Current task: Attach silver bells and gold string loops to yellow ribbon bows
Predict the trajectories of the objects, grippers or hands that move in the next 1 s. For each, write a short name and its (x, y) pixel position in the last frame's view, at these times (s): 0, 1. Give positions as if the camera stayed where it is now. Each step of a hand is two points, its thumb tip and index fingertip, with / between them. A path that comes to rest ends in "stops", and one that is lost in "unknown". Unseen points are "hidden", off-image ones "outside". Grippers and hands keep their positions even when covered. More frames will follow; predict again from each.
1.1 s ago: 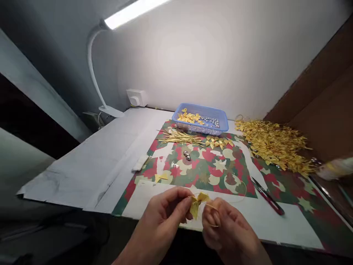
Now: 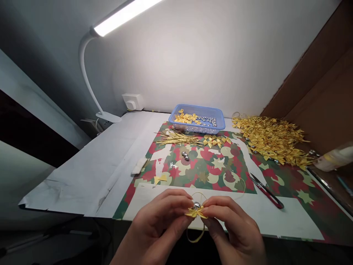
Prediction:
left hand: (189, 216)/(196, 210) (184, 211)/(197, 216)
right hand: (206, 215)/(200, 217) (207, 203)/(203, 200)

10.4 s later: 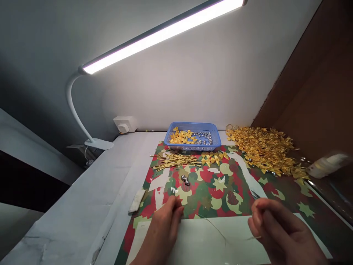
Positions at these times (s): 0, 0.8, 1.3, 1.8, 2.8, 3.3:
sewing needle with thread: (251, 237) (190, 230) (207, 239) (208, 223) (216, 212) (221, 202)
left hand: (182, 207)/(181, 219) (187, 222)/(186, 239) (188, 222)/(189, 239) (213, 236)/(212, 256) (193, 218)/(184, 221) (199, 234)/(192, 236)
right hand: (257, 206)/(253, 196) (200, 231)/(196, 242) (213, 232)/(211, 246) (214, 216)/(213, 230) (223, 216)/(219, 225) (221, 207)/(219, 217)

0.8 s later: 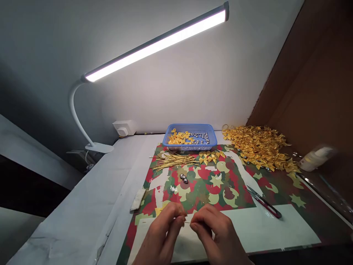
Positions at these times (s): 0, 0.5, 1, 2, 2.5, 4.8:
sewing needle with thread: (188, 222) (203, 228) (204, 214) (211, 205) (217, 196) hidden
left hand: (184, 214)/(184, 230) (185, 211)/(186, 228) (209, 225)/(208, 243) (190, 210)/(182, 214) (195, 225)/(190, 227) unknown
right hand: (197, 223)/(194, 233) (209, 223)/(207, 236) (209, 208)/(208, 220) (218, 208)/(214, 216) (216, 200)/(215, 210) (219, 153)/(221, 150)

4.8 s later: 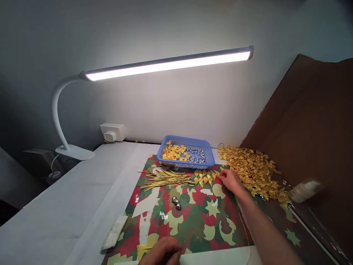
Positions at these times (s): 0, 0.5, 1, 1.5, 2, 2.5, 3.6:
yellow ribbon bow: (217, 175) (208, 238) outside (204, 258) (208, 260) outside outside
sewing needle with thread: hidden hidden (231, 243) (209, 261) (208, 263) outside outside
right hand: (217, 173)/(218, 171) (221, 236)/(218, 245) (234, 256)/(224, 242) (215, 264)/outside outside outside outside

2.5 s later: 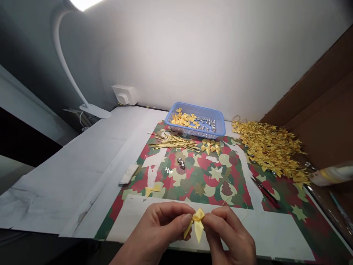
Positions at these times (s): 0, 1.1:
right hand: (206, 221)/(200, 226) (202, 223)/(198, 234)

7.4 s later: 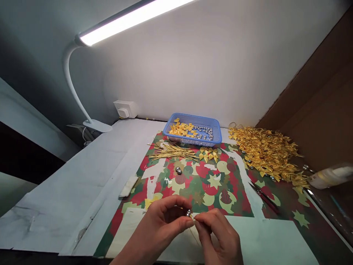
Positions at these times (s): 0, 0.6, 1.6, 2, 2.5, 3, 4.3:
small silver bell: (189, 213) (195, 221) (191, 221) (192, 217) (191, 217) (189, 215) (194, 221)
sewing needle with thread: (194, 218) (198, 218) (195, 218) (195, 216) (194, 219) (203, 216) (197, 217)
left hand: (195, 220)/(193, 212) (198, 228)/(203, 227) (189, 222)/(200, 227) (195, 215)/(202, 219) (196, 212)/(196, 213) (196, 213)/(195, 212) (198, 227)/(201, 221)
right hand: (198, 220)/(193, 226) (199, 219)/(194, 225) (199, 220)/(191, 221) (198, 218)/(195, 218) (197, 221)/(194, 226) (207, 211)/(204, 207) (199, 219)/(194, 228)

